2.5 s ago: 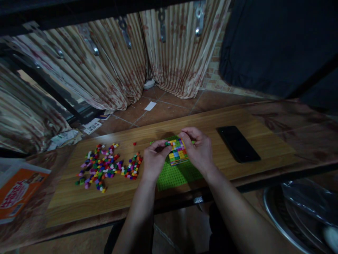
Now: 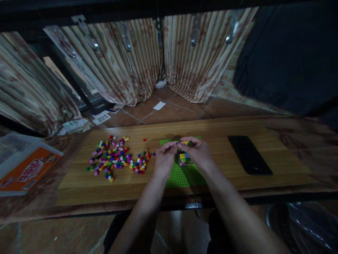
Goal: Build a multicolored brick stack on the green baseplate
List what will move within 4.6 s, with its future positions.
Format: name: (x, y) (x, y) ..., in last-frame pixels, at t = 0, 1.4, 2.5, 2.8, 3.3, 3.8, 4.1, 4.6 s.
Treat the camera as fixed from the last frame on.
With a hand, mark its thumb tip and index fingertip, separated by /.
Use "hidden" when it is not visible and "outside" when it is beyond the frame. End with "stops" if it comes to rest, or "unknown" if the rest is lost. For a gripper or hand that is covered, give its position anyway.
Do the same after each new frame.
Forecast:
small bunch of mixed-color bricks: (140, 162) (142, 163) (127, 167) (128, 166) (131, 166) (131, 167) (134, 169) (136, 173)
left hand: (179, 145)/(181, 143) (139, 175)/(135, 161) (123, 175)/(129, 167) (124, 172)/(129, 163) (128, 171)/(131, 162) (128, 172)/(133, 160) (125, 175)/(132, 173) (147, 219)/(153, 219)
right hand: (178, 144)/(180, 141) (158, 160)/(151, 152) (131, 172)/(126, 158) (133, 169)/(129, 164) (135, 168)/(134, 164) (130, 170)/(129, 164) (134, 172)/(134, 153) (133, 175)/(128, 173)

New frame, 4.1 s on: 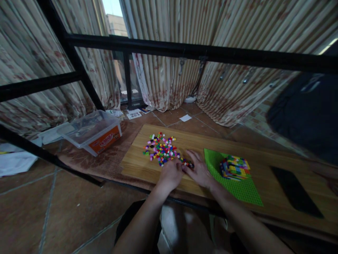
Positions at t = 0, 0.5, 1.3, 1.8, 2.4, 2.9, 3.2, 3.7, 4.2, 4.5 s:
small bunch of mixed-color bricks: (187, 164) (188, 167) (190, 172) stops
blue-purple brick: hidden hidden hidden (194, 170) (254, 163) (244, 161) (245, 163) hidden hidden hidden
left hand: (179, 166)/(183, 166) (186, 212)/(192, 215) (192, 208)/(198, 211) (210, 222)/(209, 225) (228, 162)/(228, 162) (234, 169)/(241, 163) (236, 170)/(243, 164) (237, 171)/(242, 163) (226, 159)/(226, 153) (202, 144)/(201, 140)
right hand: (183, 166)/(185, 151) (183, 169)/(177, 166) (166, 164)/(165, 163) (194, 171)/(193, 172) (257, 166)/(252, 163) (247, 165)/(242, 165) (252, 166)/(249, 164) (245, 160)/(244, 158) (246, 160)/(246, 158) (260, 167)/(258, 162)

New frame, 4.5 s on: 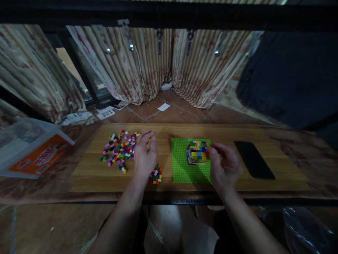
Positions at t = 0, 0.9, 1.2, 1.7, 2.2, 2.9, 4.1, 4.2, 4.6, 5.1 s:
small white brick: hidden hidden hidden (175, 157) (181, 150) (190, 146) hidden hidden hidden hidden
small orange brick: hidden (157, 175) (159, 171) (172, 160) (179, 152) (188, 150) (182, 148) stops
left hand: (155, 137)/(157, 133) (137, 139)/(138, 136) (144, 140)/(146, 137) (176, 156)/(176, 157) (181, 151)/(181, 149) (190, 148)/(189, 148) (183, 144)/(182, 146) stops
right hand: (212, 151)/(211, 146) (158, 178)/(157, 175) (159, 174)/(158, 172) (174, 160)/(173, 152) (182, 156)/(182, 151) (192, 150)/(189, 148) (204, 147)/(200, 146) stops

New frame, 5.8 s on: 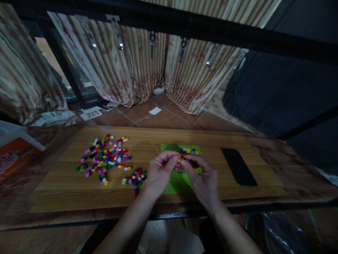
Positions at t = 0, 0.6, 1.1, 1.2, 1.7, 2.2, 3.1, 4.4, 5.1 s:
small orange brick: (180, 159) (196, 154) (191, 158) (191, 158) (190, 158) (191, 159) hidden hidden hidden
small yellow brick: hidden (181, 160) (173, 157) (172, 157) (171, 157) (174, 160) (181, 160) (172, 158) (171, 158)
left hand: (181, 157)/(181, 157) (181, 156)/(182, 156) (174, 153)/(174, 154) (174, 153)/(174, 154) (172, 154)/(173, 154) (175, 155)/(175, 156) (181, 157)/(183, 155) (173, 154)/(174, 153) (173, 153)/(174, 153)
right hand: (183, 162)/(182, 158) (198, 157)/(198, 156) (194, 160)/(191, 158) (194, 159)/(192, 157) (194, 160)/(190, 159) (194, 160)/(191, 158) (193, 156)/(189, 153) (189, 155)/(184, 154) (188, 154)/(185, 152)

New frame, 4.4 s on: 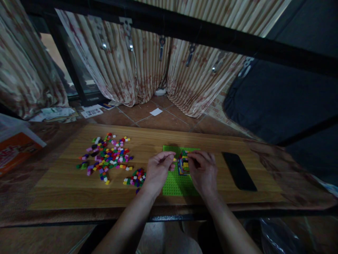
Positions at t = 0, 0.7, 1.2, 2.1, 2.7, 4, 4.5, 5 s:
small yellow brick: (175, 159) (174, 160) (174, 160) (177, 161) (186, 159) (186, 157) (193, 157) (192, 157)
left hand: (176, 156)/(177, 155) (176, 155)/(177, 155) (176, 155)/(176, 155) (180, 157)/(179, 157) (188, 160)/(186, 157) (188, 160)/(187, 157) (192, 159)/(195, 157) (193, 158)/(193, 156)
right hand: (191, 157)/(187, 157) (191, 156)/(187, 154) (192, 156)/(190, 151) (192, 155)/(195, 150) (201, 155)/(200, 152) (205, 149)/(202, 150) (205, 150)/(202, 151) (202, 151)/(200, 151)

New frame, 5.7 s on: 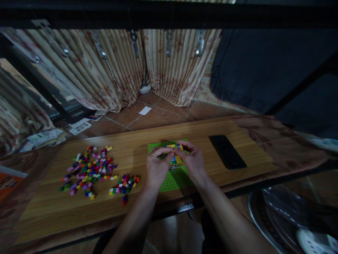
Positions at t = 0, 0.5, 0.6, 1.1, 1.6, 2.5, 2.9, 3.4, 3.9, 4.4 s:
light orange brick: (134, 185) (134, 185) (134, 185) (134, 185) (134, 185) (156, 165) (166, 156) (174, 152) stops
left hand: (173, 154)/(174, 151) (172, 152)/(174, 152) (172, 153)/(174, 153) (170, 155)/(172, 151) (145, 155)/(148, 153) (140, 175)/(143, 177) (166, 159)/(170, 155) (175, 156)/(177, 156) (176, 155)/(178, 152) (174, 155)/(173, 146)
right hand: (175, 148)/(177, 143) (176, 149)/(175, 145) (176, 149)/(175, 145) (178, 144)/(177, 143) (182, 142)/(182, 144) (181, 145)/(181, 144) (181, 144)/(181, 143) (181, 143)/(180, 143) (181, 143)/(180, 142) (177, 147)/(177, 142)

